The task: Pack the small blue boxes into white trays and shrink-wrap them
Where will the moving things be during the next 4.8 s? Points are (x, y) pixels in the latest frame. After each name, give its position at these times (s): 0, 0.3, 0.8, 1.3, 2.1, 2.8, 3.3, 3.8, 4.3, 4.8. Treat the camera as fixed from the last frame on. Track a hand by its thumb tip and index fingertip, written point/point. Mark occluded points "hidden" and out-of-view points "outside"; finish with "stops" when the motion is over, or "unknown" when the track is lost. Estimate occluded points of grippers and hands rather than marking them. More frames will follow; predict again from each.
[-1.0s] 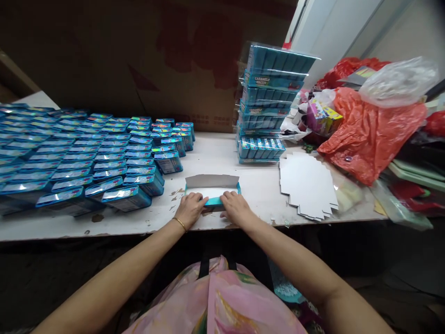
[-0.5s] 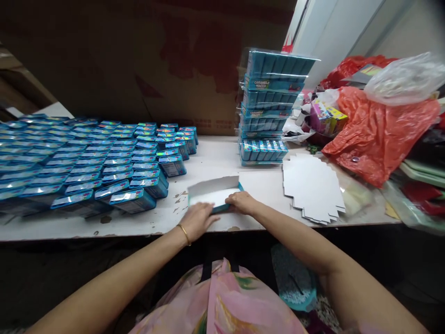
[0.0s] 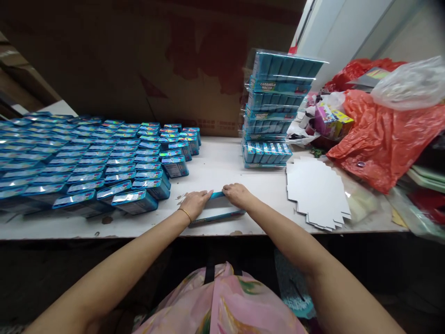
blue and white cardboard tray: (218, 207) (215, 208) (213, 207) (215, 208) (190, 205) (192, 209) (199, 208) (198, 205) (203, 208) (203, 206)
pair of small blue boxes: (174, 164) (174, 164) (174, 164) (174, 164) (170, 164) (183, 172) (189, 177) (196, 178) stops
left hand: (207, 200)/(212, 193) (208, 199)/(208, 195) (198, 195)/(202, 196) (198, 199)/(202, 200) (178, 210)/(178, 196) (179, 206)/(181, 191) (186, 205)/(186, 191) (192, 193)/(187, 179) (192, 201)/(190, 186) (194, 199)/(190, 184)
right hand: (226, 194)/(224, 191) (228, 198)/(226, 194) (228, 194)/(225, 195) (243, 196)/(241, 191) (170, 170)/(161, 150) (185, 172)/(184, 153) (186, 187)/(182, 165) (208, 187)/(211, 180) (215, 197)/(214, 192) (220, 207)/(218, 201)

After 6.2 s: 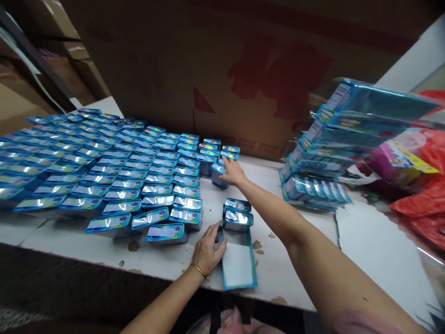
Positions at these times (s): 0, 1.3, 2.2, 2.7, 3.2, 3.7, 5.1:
blue and white cardboard tray: (238, 254) (235, 260) (237, 263) (235, 262) (236, 260) (237, 261) (243, 255)
pair of small blue boxes: (220, 173) (239, 246) stops
pair of small blue boxes: (229, 158) (228, 159) (249, 273) (235, 257) (234, 251) (234, 266) (245, 250)
left hand: (224, 240)/(223, 221) (224, 260)/(222, 233) (222, 275)/(225, 250) (220, 279)/(224, 256) (219, 280)/(224, 257) (220, 281)/(220, 255) (221, 271)/(228, 259)
right hand: (220, 177)/(224, 156) (225, 168)/(232, 142) (258, 333)/(256, 262) (237, 298)/(230, 260) (236, 297)/(228, 268) (249, 320)/(245, 299) (245, 303)/(236, 292)

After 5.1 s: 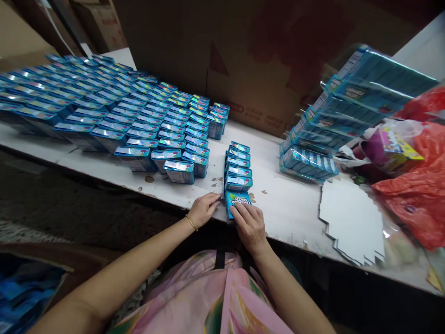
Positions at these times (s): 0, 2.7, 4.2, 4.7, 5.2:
blue and white cardboard tray: (236, 192) (223, 191) hidden (254, 197) (254, 197)
pair of small blue boxes: (239, 152) (245, 159) (253, 162) stops
pair of small blue boxes: (239, 168) (241, 175) (251, 179) stops
pair of small blue boxes: (238, 195) (237, 196) (255, 205) stops
clear plastic shrink-wrap bag: hidden hidden (428, 237) (388, 211) (294, 207)
left hand: (218, 200)/(224, 194) (239, 150)/(250, 161) unknown

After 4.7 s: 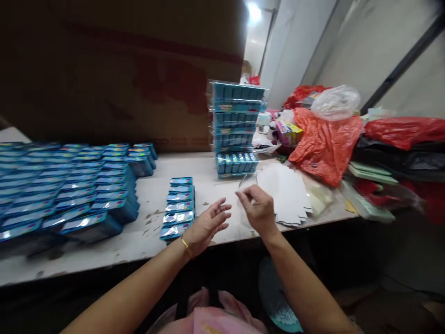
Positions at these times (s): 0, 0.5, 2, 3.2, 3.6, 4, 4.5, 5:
blue and white cardboard tray: (181, 215) (181, 215) (181, 215) (178, 216) (173, 217) (165, 218) stops
pair of small blue boxes: (181, 186) (181, 186) (181, 186) (176, 183) (173, 183) (162, 186) stops
pair of small blue boxes: (179, 202) (179, 202) (179, 202) (174, 200) (171, 204) (163, 207) stops
pair of small blue boxes: (177, 225) (177, 225) (177, 225) (175, 230) (169, 233) (162, 234) stops
clear plastic shrink-wrap bag: (249, 184) (188, 213) (175, 200) (179, 172) (180, 176) (179, 185) (174, 182) (174, 177)
left hand: (227, 213)/(230, 203) (180, 216)/(183, 205) (153, 216)/(153, 216) (170, 188)/(170, 185) (167, 192)/(168, 190) (162, 206)/(165, 203) (161, 196)/(162, 197) (159, 192)/(160, 194)
right hand: (243, 195)/(244, 200) (210, 231)/(204, 228) (202, 220)/(204, 223) (193, 182)/(193, 185) (196, 186)/(194, 190) (196, 201)/(196, 195) (189, 189)/(186, 192) (188, 189)/(185, 190)

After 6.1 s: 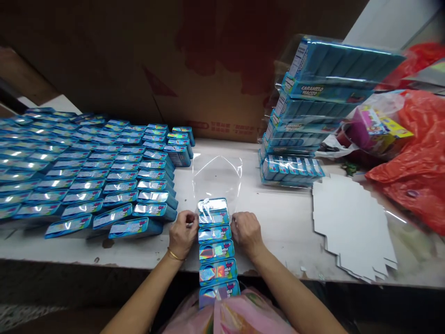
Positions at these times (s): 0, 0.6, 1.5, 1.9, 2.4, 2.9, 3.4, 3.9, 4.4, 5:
blue and white cardboard tray: (216, 252) (216, 252) (216, 252) (216, 252) (216, 252) (218, 252) (218, 253) (216, 258) (214, 261) (214, 272)
clear plastic shrink-wrap bag: (216, 184) (219, 191) (221, 208) (223, 198) (223, 194) (221, 195) (222, 198) (221, 199) (221, 201) (216, 206)
left hand: (195, 218)/(193, 218) (200, 229)/(200, 230) (201, 255)/(198, 258) (204, 235)/(203, 235) (203, 227)/(205, 223) (203, 224)/(204, 225) (203, 224)/(204, 225) (202, 224)/(203, 221) (205, 220)/(208, 217) (198, 245)/(200, 242)
right hand: (236, 220)/(234, 220) (238, 231)/(240, 236) (244, 249)/(244, 255) (242, 231)/(240, 229) (241, 223)/(239, 226) (220, 249)/(211, 233) (223, 247)/(212, 233) (223, 248)/(212, 235) (222, 248)/(212, 234) (248, 240)/(244, 228)

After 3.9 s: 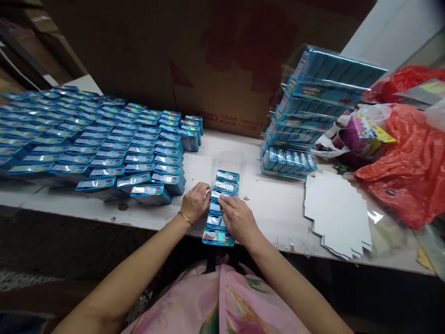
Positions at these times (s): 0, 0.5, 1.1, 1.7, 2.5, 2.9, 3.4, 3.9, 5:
clear plastic shrink-wrap bag: (227, 173) (226, 175) (223, 177) (227, 175) (224, 175) (224, 179) (219, 200) (221, 195) (221, 189)
left hand: (209, 193)/(209, 192) (211, 190)/(214, 189) (206, 206)/(207, 204) (213, 202)/(218, 197) (202, 205)/(202, 203) (204, 210)/(200, 216) (198, 241)/(196, 247) (200, 227)/(204, 221) (204, 221)/(201, 223)
right hand: (226, 211)/(217, 200) (225, 212)/(217, 200) (247, 208)/(244, 199) (250, 206)/(244, 207) (241, 206)/(243, 211) (241, 213)/(241, 218) (241, 240)/(243, 247) (239, 225)/(237, 231) (220, 243)/(214, 239)

